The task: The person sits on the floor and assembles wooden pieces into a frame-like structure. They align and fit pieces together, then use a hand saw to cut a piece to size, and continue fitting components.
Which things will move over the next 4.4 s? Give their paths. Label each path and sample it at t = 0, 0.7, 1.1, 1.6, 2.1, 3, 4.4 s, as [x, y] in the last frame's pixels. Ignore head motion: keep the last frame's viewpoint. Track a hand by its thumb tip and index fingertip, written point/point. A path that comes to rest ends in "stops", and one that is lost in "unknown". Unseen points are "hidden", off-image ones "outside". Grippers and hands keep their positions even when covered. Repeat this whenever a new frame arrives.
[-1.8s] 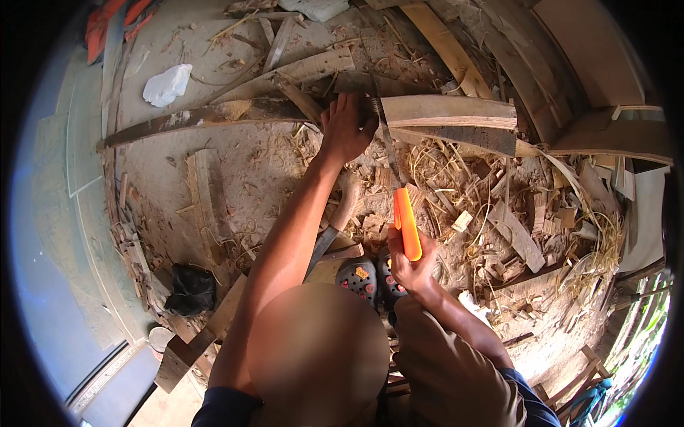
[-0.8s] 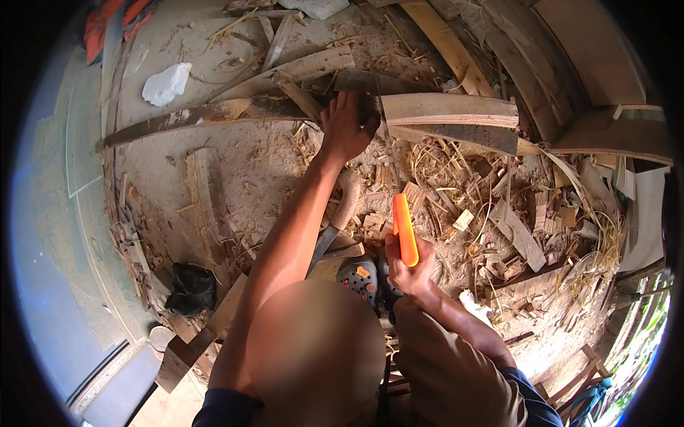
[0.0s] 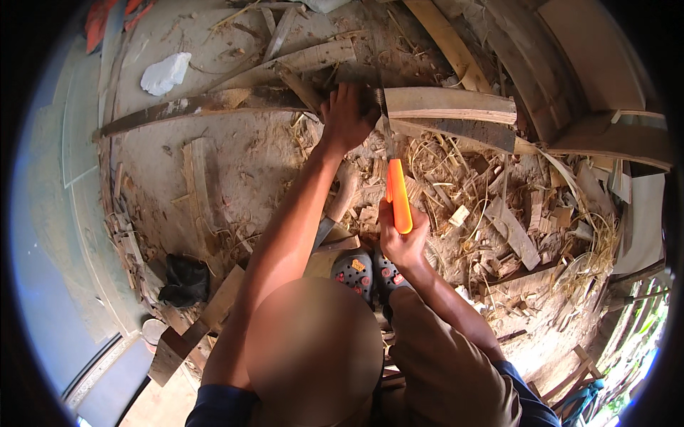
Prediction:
hand saw with orange handle: [391, 149] [395, 163] [395, 168] [394, 146] [389, 138] [394, 163] [503, 230]
short wooden plank: [438, 102] [435, 103] [435, 102] [437, 102] [436, 99] [434, 100] [382, 135]
left hand: [374, 111]/[362, 87] [376, 111]/[363, 88] [378, 109]/[365, 84] [372, 111]/[362, 89] [374, 112]/[361, 88] [374, 111]/[359, 89] [301, 183]/[264, 127]
right hand: [383, 210]/[385, 219] [392, 216]/[391, 225] [394, 221]/[392, 231] [390, 210]/[389, 219] [388, 205]/[387, 211] [394, 224]/[395, 234] [434, 160]/[407, 146]

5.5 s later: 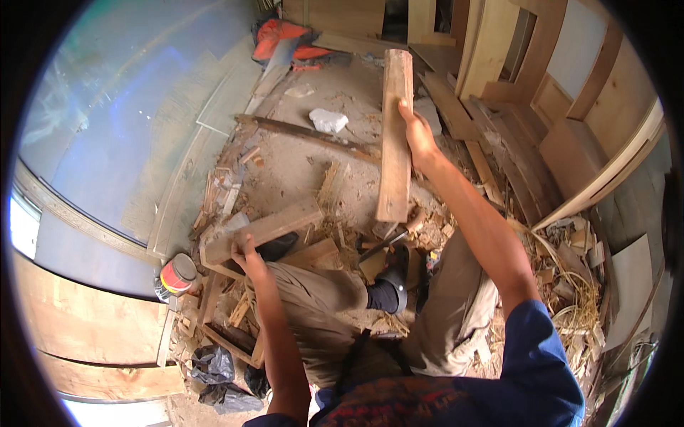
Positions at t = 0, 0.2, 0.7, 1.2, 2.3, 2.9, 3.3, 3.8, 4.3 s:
short wooden plank: [397, 137] [399, 143] [403, 158] [409, 163] [400, 178] [416, 177] [378, 221] [396, 245] [389, 241]
U-shaped brown wooden frame: [240, 248] [239, 248] [234, 246] [250, 186] [361, 213] [331, 184] stops
U-shaped wooden frame with gray face: [227, 339] [227, 339] [227, 339] [227, 339] [227, 339] [227, 339] [216, 331] [219, 339] [163, 285]
left hand: [248, 235]/[235, 244] [237, 237]/[246, 243] [239, 226]/[241, 221] [306, 183]/[277, 178] [348, 278]/[348, 257] [320, 225]/[309, 219] [247, 326]/[231, 335] [249, 349]/[250, 352] [191, 326]/[176, 326]
right hand: [405, 102]/[405, 113] [410, 107]/[404, 121] [397, 125]/[404, 135] [390, 151]/[406, 140] [382, 173]/[402, 153] [398, 172]/[414, 152] [364, 221]/[371, 204] [383, 241]/[394, 224] [382, 245]/[387, 220]

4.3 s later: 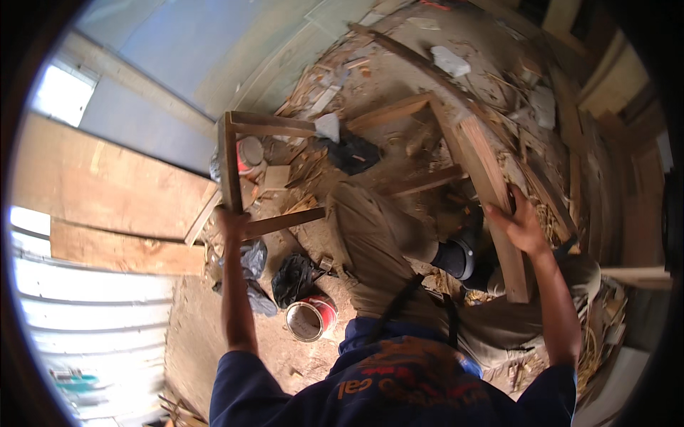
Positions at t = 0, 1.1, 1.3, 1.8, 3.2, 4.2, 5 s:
short wooden plank: [496, 208] [505, 275] [495, 270] [462, 265] [481, 254] [462, 267] [472, 268]
U-shaped wooden frame with gray face: [230, 165] [553, 162] [539, 171] [511, 166] [479, 155] [475, 166] [481, 173]
left hand: [245, 216]/[227, 211] [480, 175]/[473, 126] [478, 187]/[468, 148] [460, 189]/[447, 161] [392, 151]/[395, 148] [383, 159]/[409, 160] [404, 154]/[419, 158]
right hand: [491, 208]/[501, 187] [509, 279]/[508, 254] [493, 272]/[495, 248] [452, 270]/[470, 233] [482, 246]/[481, 229] [449, 255]/[463, 229] [461, 258]/[471, 230]

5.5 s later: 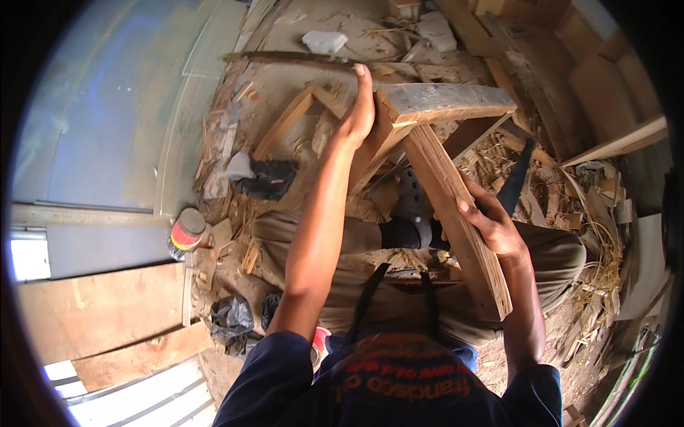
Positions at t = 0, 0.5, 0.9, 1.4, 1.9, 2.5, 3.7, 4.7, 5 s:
short wooden plank: [460, 219] [515, 220] [533, 200] [465, 186] [521, 221] [493, 105] [511, 89] [483, 84] [476, 87]
U-shaped wooden frame with gray face: [444, 102] [511, 117] [524, 105] [479, 100] [490, 107] [485, 100] stops
black plastic bag: [267, 178] [267, 178] [267, 178] [267, 178] [267, 178] [258, 183] [209, 194] [263, 372] hidden
left hand: [357, 74]/[365, 78] [541, 68]/[501, 57] [519, 43]/[515, 63] [446, 80]/[442, 75] [450, 81]/[424, 82] [284, 159]/[281, 170] [218, 208]/[223, 208] [262, 215]/[248, 204] [435, 109]/[416, 62]
right hand: [459, 204]/[450, 173] [536, 215]/[512, 177] [547, 192]/[531, 159] [457, 181]/[471, 149] [509, 241]/[530, 200] [482, 121]/[503, 96] [509, 100]/[522, 76] [470, 89]/[489, 68] [459, 96]/[481, 73]

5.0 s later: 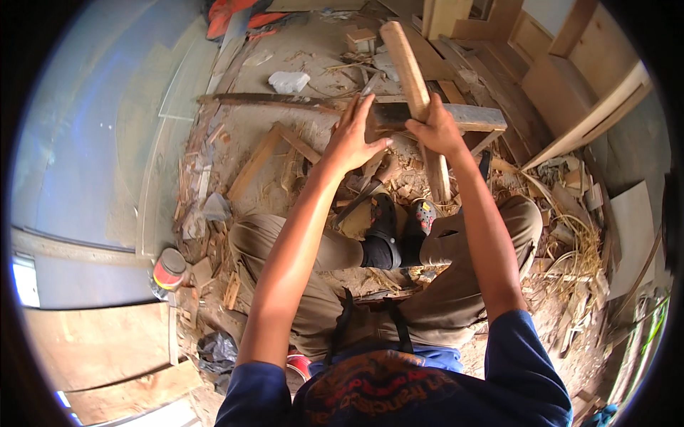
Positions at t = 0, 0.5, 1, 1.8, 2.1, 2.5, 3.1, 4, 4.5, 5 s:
short wooden plank: [421, 112] [437, 198] [419, 182] [421, 198] [420, 200] [417, 206] [419, 205] [446, 200] [448, 207] [510, 215]
U-shaped wooden frame with gray face: [444, 116] [420, 92] [410, 99] [410, 128] [410, 131] [419, 133] [424, 135] [438, 129] [437, 130] [422, 120]
left hand: [384, 138]/[364, 98] [379, 95]/[357, 70] [332, 84]/[334, 91] [335, 97]/[354, 112] [335, 100]/[355, 114] [343, 101]/[361, 116] [354, 107]/[368, 120] [376, 98]/[384, 114] [343, 109]/[370, 118] [342, 93]/[364, 106]
right hand: [406, 123]/[426, 98] [413, 215]/[438, 178] [390, 173]/[404, 153] [386, 205]/[404, 164] [386, 209]/[404, 166] [390, 214]/[403, 169] [394, 214]/[407, 170] [426, 209]/[430, 167] [428, 203]/[429, 192] [506, 209]/[517, 211]

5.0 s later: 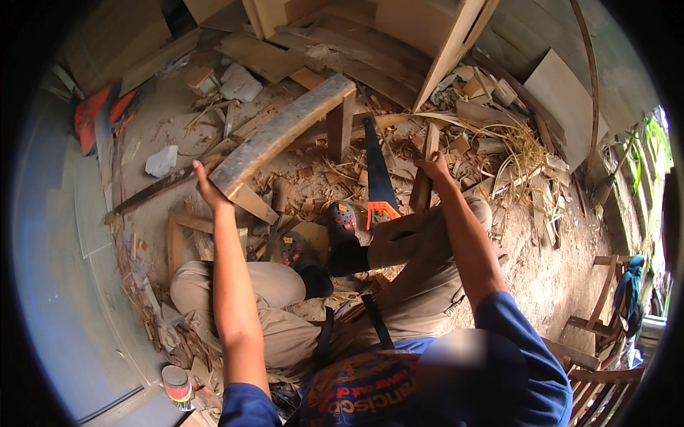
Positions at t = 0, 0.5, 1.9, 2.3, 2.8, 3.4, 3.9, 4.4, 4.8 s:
short wooden plank: [425, 169] [446, 167] [446, 167] [446, 167] [446, 167] [446, 167] [445, 153] [411, 141] [325, 127]
U-shaped wooden frame with gray face: [283, 133] [286, 118] [204, 294] [219, 302] [203, 216] stops
left hand: [193, 164]/[221, 160] [243, 155]/[218, 144] [202, 292]/[207, 279] [232, 287]/[241, 284] [176, 248]/[186, 238] [264, 182]/[264, 183] [311, 175]/[310, 174] [308, 167]/[312, 167] [272, 138]/[264, 139]
right hand: [420, 163]/[433, 156] [375, 172]/[385, 155] [384, 197]/[381, 180] [357, 199]/[354, 180] [324, 143]/[320, 111] [403, 192]/[407, 196] [429, 187]/[453, 182] [421, 182]/[417, 179] [378, 162]/[375, 139]

